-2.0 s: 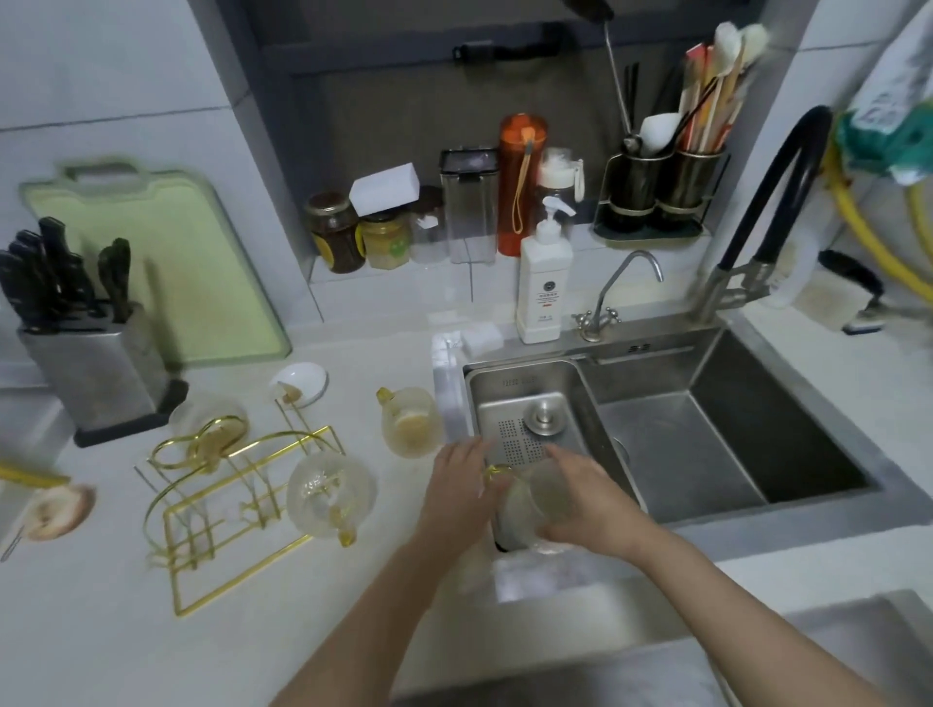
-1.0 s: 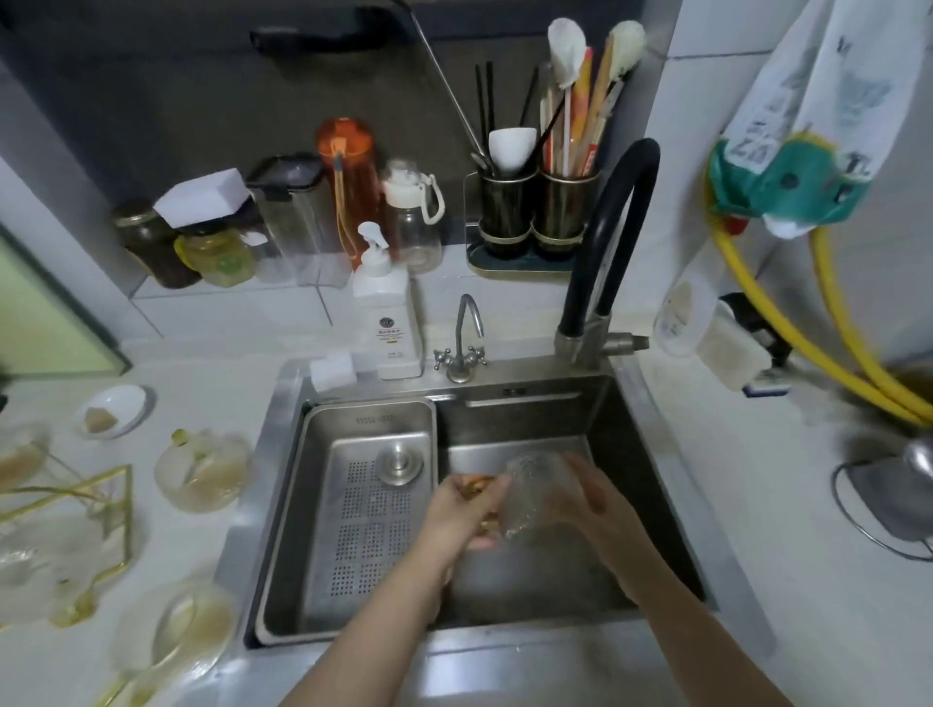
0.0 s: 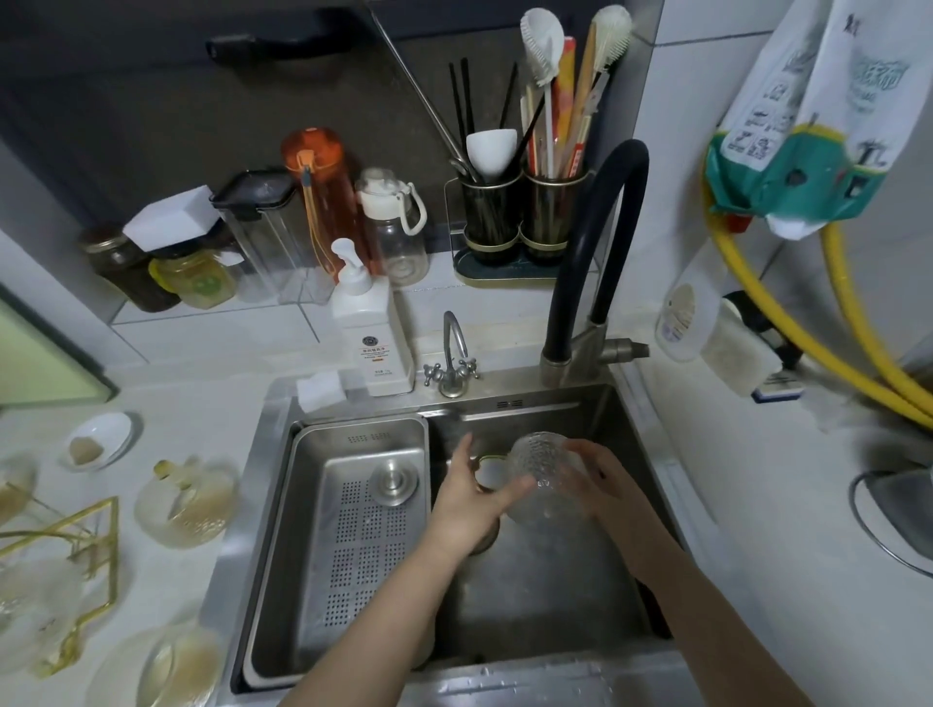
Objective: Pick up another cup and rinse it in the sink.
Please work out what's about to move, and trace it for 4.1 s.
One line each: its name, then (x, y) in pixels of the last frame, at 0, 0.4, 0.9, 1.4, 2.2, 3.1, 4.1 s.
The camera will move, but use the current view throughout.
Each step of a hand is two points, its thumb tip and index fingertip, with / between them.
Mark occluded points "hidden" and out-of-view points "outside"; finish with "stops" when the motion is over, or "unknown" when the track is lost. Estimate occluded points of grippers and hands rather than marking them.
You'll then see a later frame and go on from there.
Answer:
textured glass cup with gold handle: (541, 475) (560, 460) (556, 422) (555, 409) (540, 439) (536, 462) (553, 453)
left hand: (539, 475)/(473, 430) (509, 450)/(512, 447) (519, 437)/(523, 441) (523, 431)/(529, 434) (509, 459)/(516, 468) (488, 468)/(498, 473) (515, 459)/(506, 458)
right hand: (548, 472)/(555, 446) (566, 484)/(560, 433) (631, 376)/(638, 362) (643, 352)/(633, 360) (613, 395)/(608, 388) (524, 486)/(532, 442) (533, 474)/(552, 425)

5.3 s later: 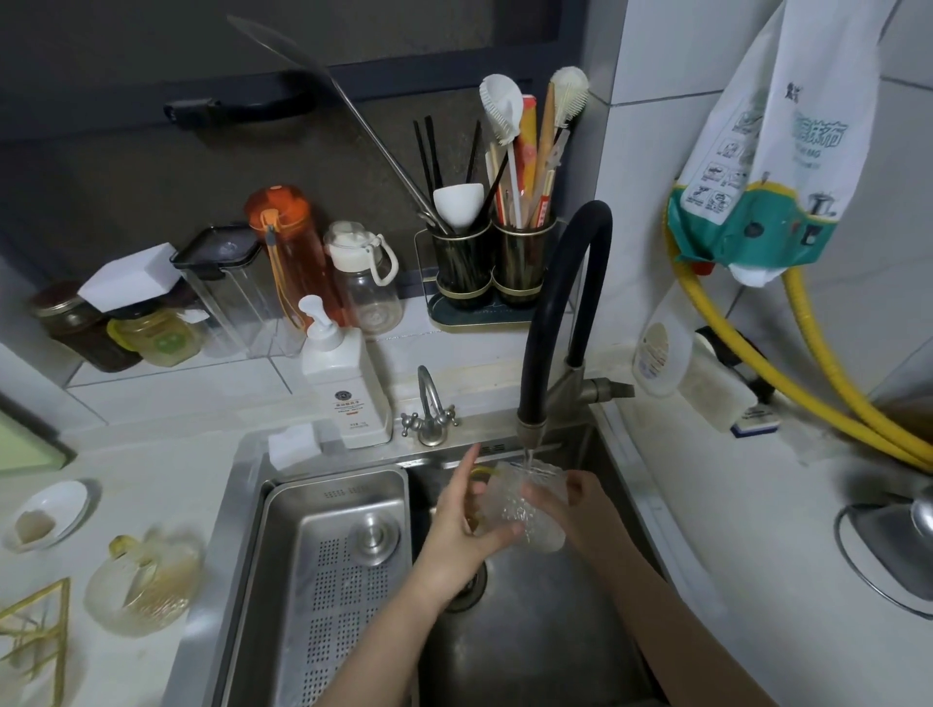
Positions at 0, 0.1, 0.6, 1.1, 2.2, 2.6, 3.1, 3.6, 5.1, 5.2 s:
textured glass cup with gold handle: (525, 506) (525, 503) (542, 491) (532, 497) (517, 493) (522, 489) (510, 496) (511, 486) stops
left hand: (526, 529)/(482, 446) (527, 520)/(477, 438) (541, 467)/(508, 422) (495, 460)/(508, 456) (507, 461)/(495, 450) (506, 466)/(459, 435) (485, 449)/(493, 454) (506, 458)/(493, 434) (508, 446)/(494, 440) (506, 448)/(492, 438)
right hand: (515, 488)/(543, 479) (522, 475)/(531, 475) (540, 476)/(542, 463) (520, 491)/(540, 450) (526, 451)/(516, 459) (529, 476)/(519, 479) (539, 482)/(559, 516) (505, 482)/(486, 474) (510, 473)/(494, 475) (512, 462)/(491, 465)

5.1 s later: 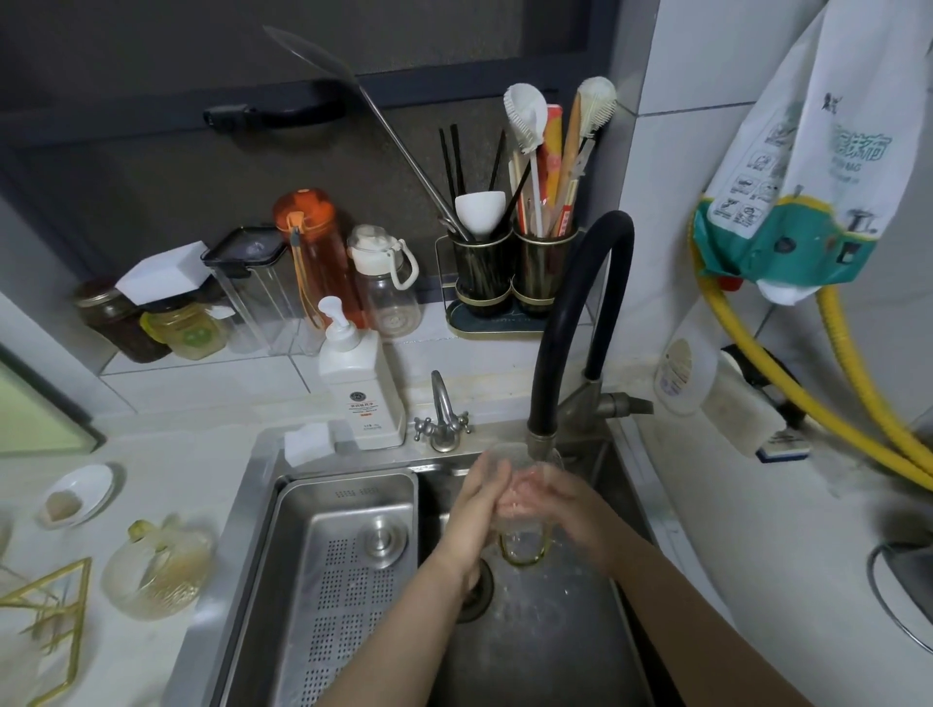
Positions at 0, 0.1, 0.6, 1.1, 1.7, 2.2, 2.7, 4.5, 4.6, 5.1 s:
textured glass cup with gold handle: (522, 493) (515, 493) (532, 500) (526, 505) (521, 510) (524, 520) (524, 526) (533, 516) (527, 526) (537, 513)
left hand: (518, 457)/(505, 450) (515, 459)/(502, 448) (501, 441)/(513, 450) (523, 463)/(501, 472) (508, 456)/(493, 468) (514, 466)/(496, 472) (518, 468)/(502, 469) (542, 482)/(516, 455) (523, 469)/(514, 468) (508, 467)/(517, 480)
right hand: (518, 485)/(502, 485) (521, 474)/(499, 475) (522, 469)/(489, 481) (512, 542)/(503, 551) (501, 557)/(493, 536) (498, 572)/(482, 528) (501, 560)/(491, 546) (591, 496)/(596, 514) (502, 539)/(500, 535) (548, 469)/(526, 495)

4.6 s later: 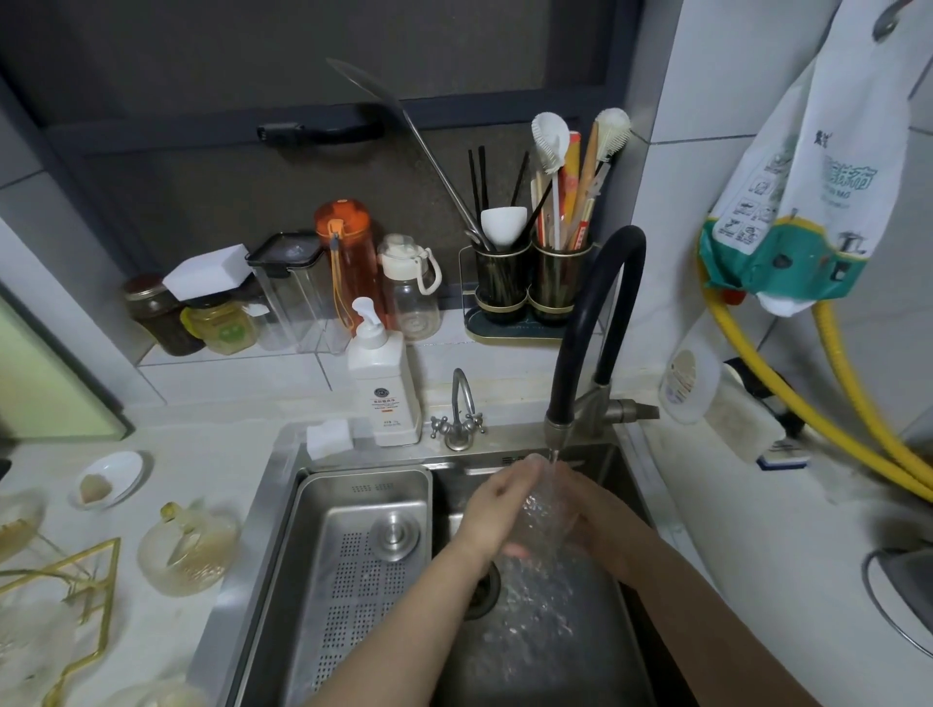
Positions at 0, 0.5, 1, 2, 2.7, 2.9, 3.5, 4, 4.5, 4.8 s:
textured glass cup with gold handle: (542, 510) (551, 501) (552, 494) (554, 497) (564, 494) (570, 482) (567, 490) (560, 534) (536, 570) (545, 591)
left hand: (540, 457)/(529, 460) (526, 455)/(531, 472) (530, 493)/(519, 517) (514, 490)/(510, 482) (527, 489)/(523, 488) (528, 474)/(524, 473) (521, 481)/(511, 484) (529, 544)/(518, 490) (521, 562)/(513, 519) (522, 556)/(517, 543)
right hand: (521, 517)/(517, 518) (562, 461)/(540, 486) (574, 453)/(546, 477) (547, 513)/(556, 468) (628, 449)/(634, 423) (629, 434)/(656, 403) (616, 475)/(605, 452) (549, 556)/(573, 494) (544, 574)/(560, 521) (546, 567)/(561, 538)

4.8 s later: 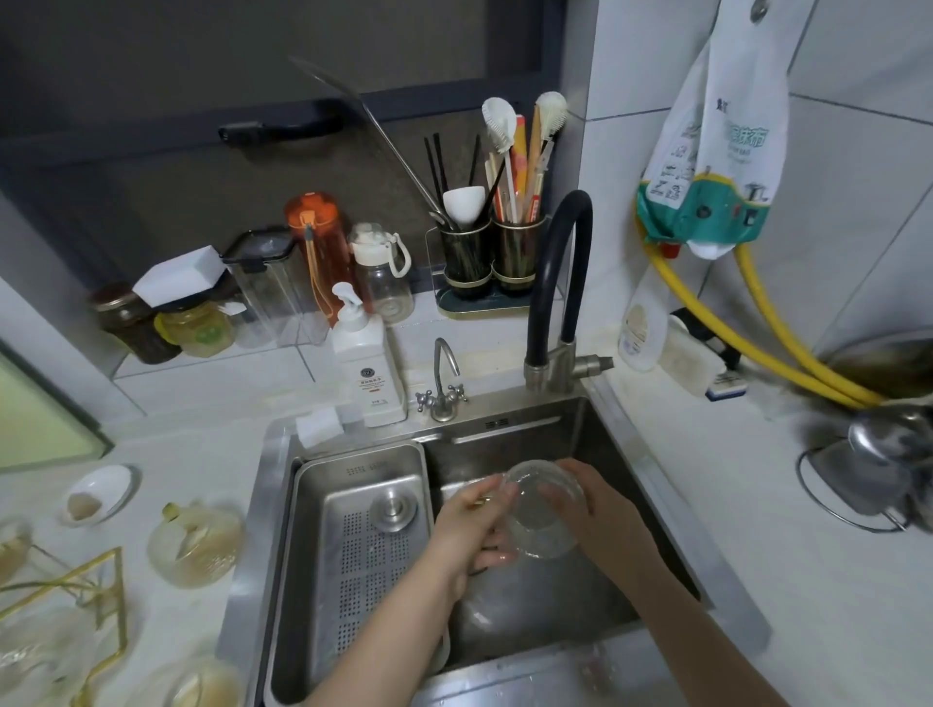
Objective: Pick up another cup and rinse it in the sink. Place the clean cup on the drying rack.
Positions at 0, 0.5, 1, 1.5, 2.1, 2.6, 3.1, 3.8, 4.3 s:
textured glass cup with gold handle: (541, 509) (545, 526) (552, 544) (489, 517) outside outside outside outside outside
left hand: (518, 482)/(512, 477) (526, 490)/(516, 499) (530, 503)/(521, 518) (448, 532)/(422, 497) outside outside outside outside outside
right hand: (540, 483)/(549, 467) (552, 493)/(564, 482) (555, 507)/(567, 491) (500, 525)/(511, 492) outside outside outside outside outside

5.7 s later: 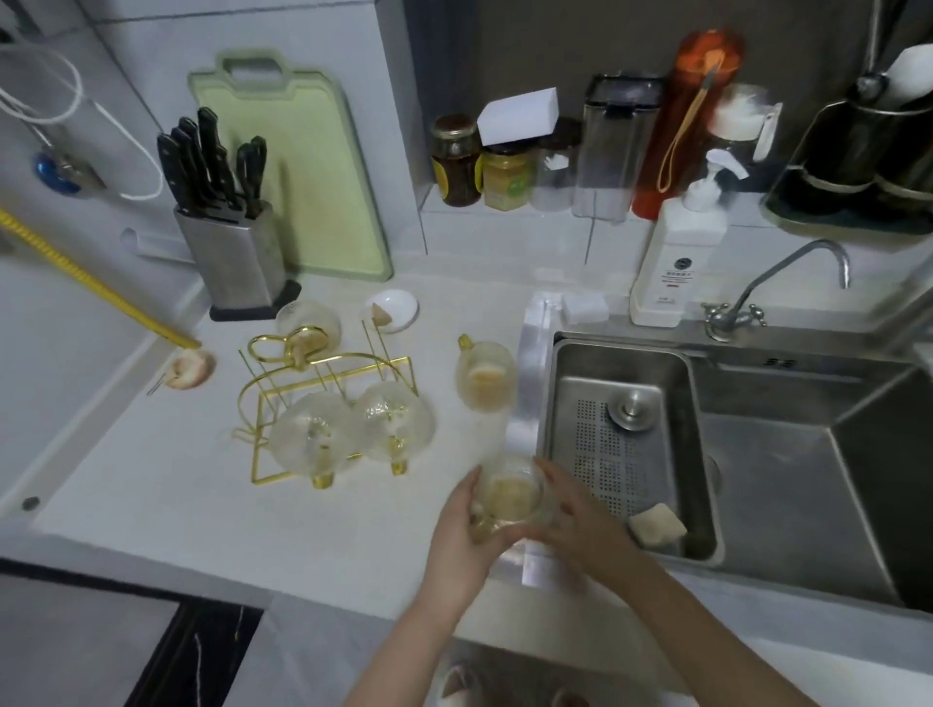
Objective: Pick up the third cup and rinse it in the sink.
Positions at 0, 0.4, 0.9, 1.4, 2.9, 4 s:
textured glass cup with gold handle: (512, 496) (665, 488) (850, 512) outside outside outside
left hand: (529, 527)/(482, 466) (670, 521)/(659, 449) (852, 512)/(820, 469) outside (916, 409)/(926, 409) (914, 363)/(913, 366)
right hand: (507, 524)/(522, 459) (670, 536)/(709, 461) (840, 554)/outside outside outside outside

